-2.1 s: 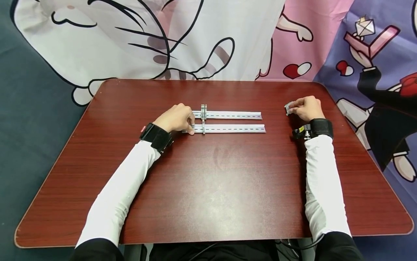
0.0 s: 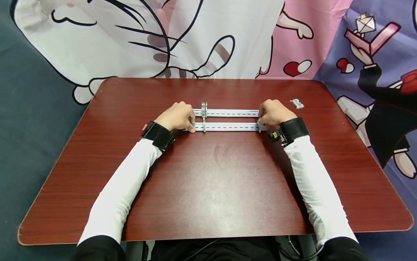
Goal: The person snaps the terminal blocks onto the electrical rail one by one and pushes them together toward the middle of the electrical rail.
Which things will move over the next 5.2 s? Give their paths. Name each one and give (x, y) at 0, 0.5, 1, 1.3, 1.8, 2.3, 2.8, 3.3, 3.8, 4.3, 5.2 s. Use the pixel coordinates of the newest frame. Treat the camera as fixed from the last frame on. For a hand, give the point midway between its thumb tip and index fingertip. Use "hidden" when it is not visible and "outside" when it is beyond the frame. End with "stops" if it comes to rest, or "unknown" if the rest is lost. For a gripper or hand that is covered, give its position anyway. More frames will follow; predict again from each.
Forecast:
small grey terminal block: (260, 127) (259, 128) (242, 127) (229, 127) (213, 127) (206, 127) stops
small grey terminal block: (297, 104) (297, 104) (297, 104) (297, 104) (297, 104) (297, 104) (297, 104) (297, 105) (296, 107) (288, 111) (267, 124)
right hand: (254, 120) (253, 122) (236, 120) (223, 120) (208, 120) (203, 121) (222, 111) (285, 103) (294, 106) (285, 112) (262, 120)

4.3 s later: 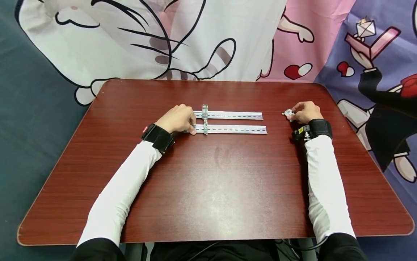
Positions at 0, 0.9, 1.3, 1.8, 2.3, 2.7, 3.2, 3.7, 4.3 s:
small grey terminal block: (289, 114) (268, 127) (267, 127) (266, 128) (264, 129) (263, 129) (263, 131) (241, 129) hidden
right hand: (285, 114) (263, 122) (262, 123) (259, 123) (258, 124) (258, 123) (257, 125) (235, 123) unknown

